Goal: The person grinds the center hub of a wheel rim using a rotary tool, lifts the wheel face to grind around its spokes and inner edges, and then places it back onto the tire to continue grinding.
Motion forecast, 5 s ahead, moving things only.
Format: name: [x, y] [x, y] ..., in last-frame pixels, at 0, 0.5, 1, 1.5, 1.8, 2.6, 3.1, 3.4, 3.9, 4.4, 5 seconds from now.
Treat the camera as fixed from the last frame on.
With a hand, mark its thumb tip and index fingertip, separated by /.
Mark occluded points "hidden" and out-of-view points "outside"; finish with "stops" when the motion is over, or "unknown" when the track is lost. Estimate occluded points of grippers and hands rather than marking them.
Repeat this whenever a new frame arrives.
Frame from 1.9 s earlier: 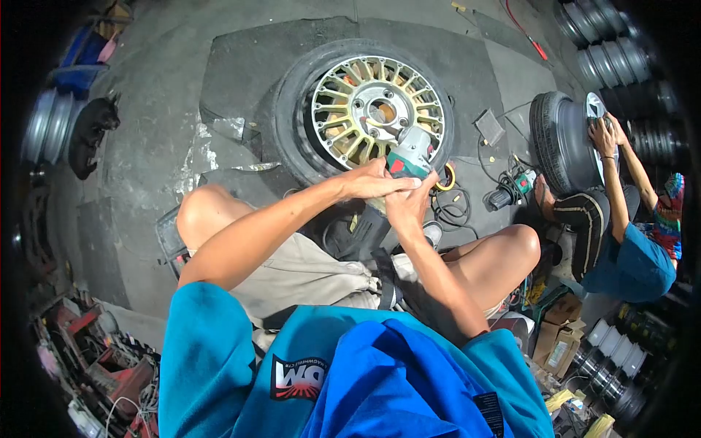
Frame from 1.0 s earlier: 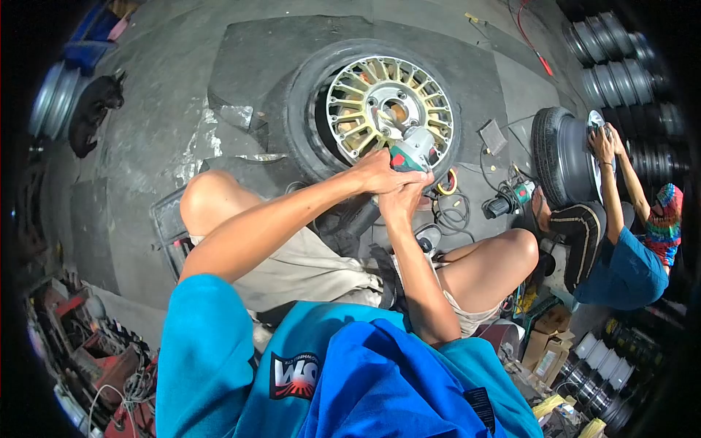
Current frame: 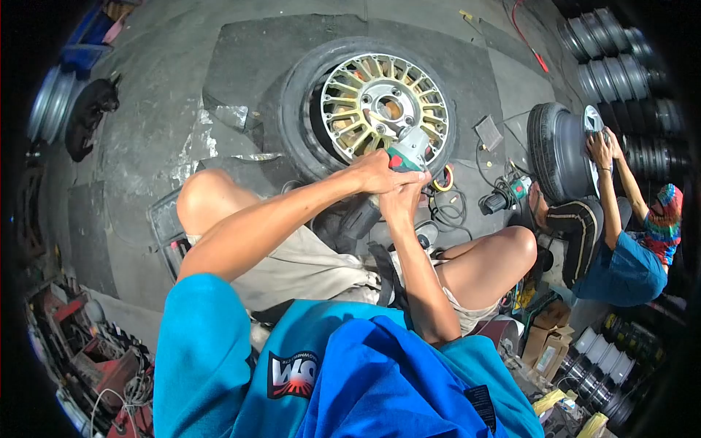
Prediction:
green and silver angle grinder: [399, 169] [398, 169] [394, 163] [401, 170] [401, 172] [397, 161] [410, 183] [408, 184] [411, 181] [409, 183] [402, 168]
left hand: [426, 183]/[398, 181] [427, 179]/[397, 171] [415, 173]/[390, 169] [428, 181]/[398, 174] [426, 184]/[394, 174] [422, 167]/[396, 170] [440, 189]/[419, 181] [434, 192]/[415, 179] [436, 191]/[413, 181] [429, 190]/[397, 175] [421, 173]/[387, 162]
right hand: [381, 170]/[417, 162] [386, 171]/[424, 161] [380, 164]/[414, 159] [387, 172]/[424, 165] [386, 172]/[423, 164] [389, 162]/[420, 153] [400, 184]/[437, 172] [398, 184]/[433, 173] [402, 182]/[431, 177] [400, 184]/[429, 175] [392, 166]/[427, 157]

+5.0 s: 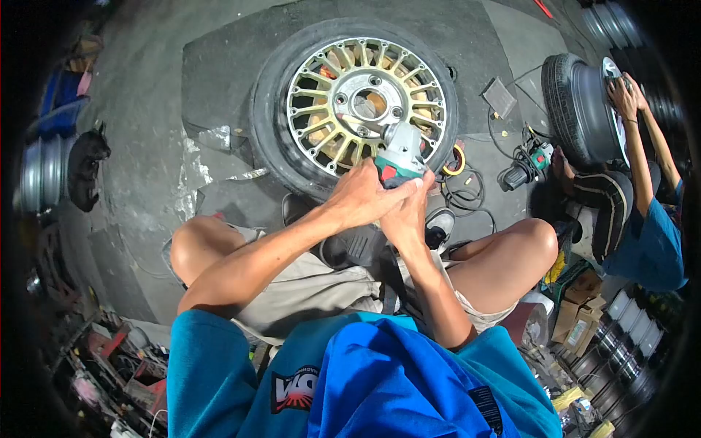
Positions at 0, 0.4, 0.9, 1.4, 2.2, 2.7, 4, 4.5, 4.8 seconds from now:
green and silver angle grinder: [392, 180] [390, 174] [451, 205] [472, 214] [459, 218] [454, 213] [449, 219] [451, 217] [453, 213]
left hand: [413, 186]/[376, 170] [416, 182]/[397, 170] [437, 188]/[413, 180] [349, 191]/[361, 137] [387, 187]/[380, 143] [362, 190]/[385, 144] [465, 238]/[431, 214] [461, 232]/[437, 204] [460, 227]/[439, 205]
right hand: [377, 182]/[420, 161] [374, 179]/[420, 158] [444, 194]/[458, 181] [481, 204]/[464, 195] [451, 209]/[468, 199] [441, 205]/[469, 196] [434, 209]/[462, 204] [435, 208]/[470, 200] [438, 206]/[477, 198]

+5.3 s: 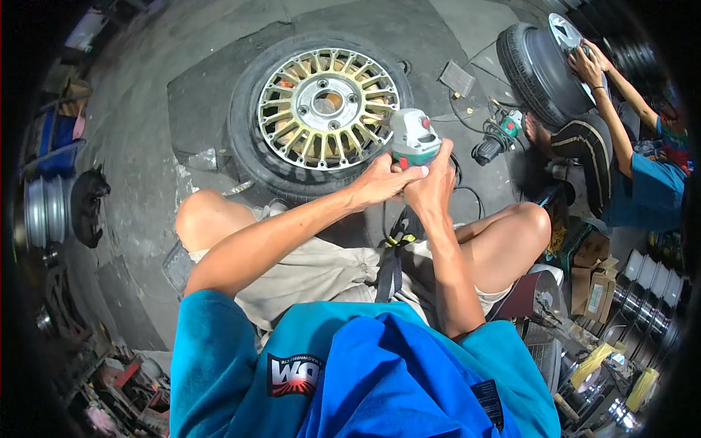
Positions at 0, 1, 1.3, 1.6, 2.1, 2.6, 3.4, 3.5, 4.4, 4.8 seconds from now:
green and silver angle grinder: [412, 164] [417, 174] [416, 176] [417, 176] [415, 181] [417, 183] [415, 181] [427, 178] [408, 202] [414, 198]
gold and silver spoked wheel face: [329, 105] [329, 105] [329, 105] [329, 105] [329, 105] [329, 105] [332, 108] [336, 108] [345, 106] [346, 109]
left hand: [424, 169]/[414, 162] [430, 182]/[408, 167] [429, 183]/[396, 173] [428, 181]/[395, 168] [427, 187]/[395, 180] [363, 188]/[354, 134] [332, 179]/[329, 133] [359, 175]/[342, 133] [341, 177]/[322, 157] [384, 186]/[363, 173]
right hand: [399, 163]/[434, 140] [401, 170]/[435, 157] [400, 168]/[434, 157] [400, 169]/[439, 158] [398, 174]/[434, 165] [402, 173]/[438, 165] [402, 167]/[434, 164] [413, 164]/[444, 163] [388, 198]/[431, 181] [398, 193]/[438, 182]

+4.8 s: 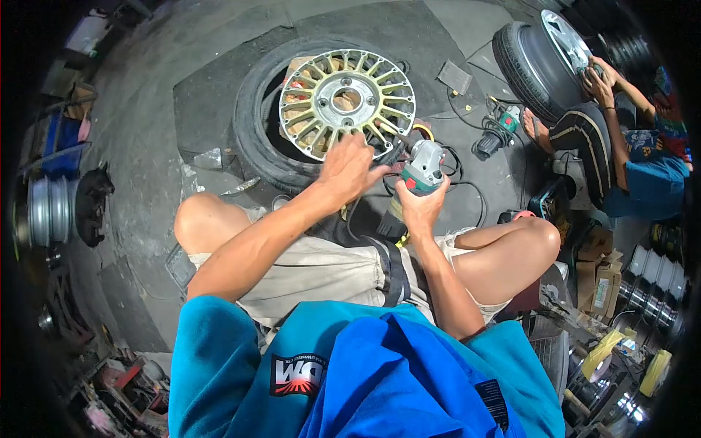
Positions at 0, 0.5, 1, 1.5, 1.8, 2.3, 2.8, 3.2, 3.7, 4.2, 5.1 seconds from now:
green and silver angle grinder: [415, 186] [417, 188] [418, 189] [418, 189] [416, 185] [418, 184] [420, 193] [421, 192] [435, 188] [425, 185] [417, 177]
left hand: [385, 173]/[365, 162] [442, 199]/[421, 170] [436, 195]/[414, 169] [439, 200]/[418, 169] [440, 195]/[419, 179] [440, 193]/[427, 172] [438, 201]/[426, 167] [370, 181]/[364, 129] [340, 169]/[321, 114] [372, 171]/[360, 157] [420, 175]/[398, 164]
right hand: [399, 181]/[438, 170] [401, 183]/[433, 173] [402, 185]/[430, 176] [403, 184]/[431, 175] [402, 179]/[433, 172] [402, 179]/[433, 170] [407, 185]/[436, 175] [407, 182]/[437, 174] [431, 170]/[448, 165] [414, 175]/[441, 169] [405, 167]/[430, 161]

